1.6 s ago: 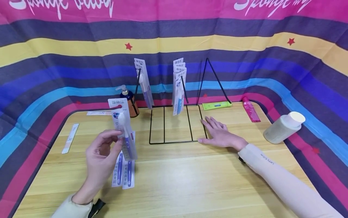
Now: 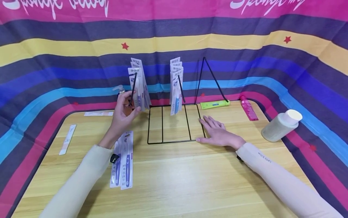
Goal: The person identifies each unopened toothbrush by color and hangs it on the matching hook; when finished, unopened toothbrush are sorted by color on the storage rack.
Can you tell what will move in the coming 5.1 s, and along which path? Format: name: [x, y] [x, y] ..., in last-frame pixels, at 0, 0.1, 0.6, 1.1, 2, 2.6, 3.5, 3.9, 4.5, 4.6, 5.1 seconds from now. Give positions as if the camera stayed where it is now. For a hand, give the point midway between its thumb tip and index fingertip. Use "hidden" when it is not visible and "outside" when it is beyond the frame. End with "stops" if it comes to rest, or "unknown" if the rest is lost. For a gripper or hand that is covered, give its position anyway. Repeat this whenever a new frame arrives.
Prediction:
packaged purple toothbrush: [119, 160] [119, 160] [119, 160] [119, 160] [116, 159] [113, 142] [131, 126] [135, 112] [138, 97] stops
left hand: [135, 99] [135, 101] [120, 120] [115, 145] [111, 157] [107, 144] [125, 136] [129, 123] [131, 109] [130, 110] [120, 132]

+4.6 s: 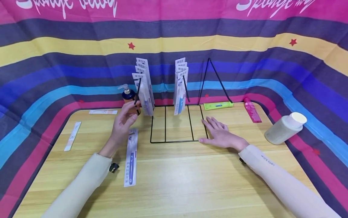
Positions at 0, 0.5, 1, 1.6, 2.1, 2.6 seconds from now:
packaged purple toothbrush: [131, 158] [131, 158] [131, 158] [131, 160] [132, 156] [128, 136]
left hand: [134, 109] [125, 131] [125, 151] [129, 154] [127, 152] [122, 140]

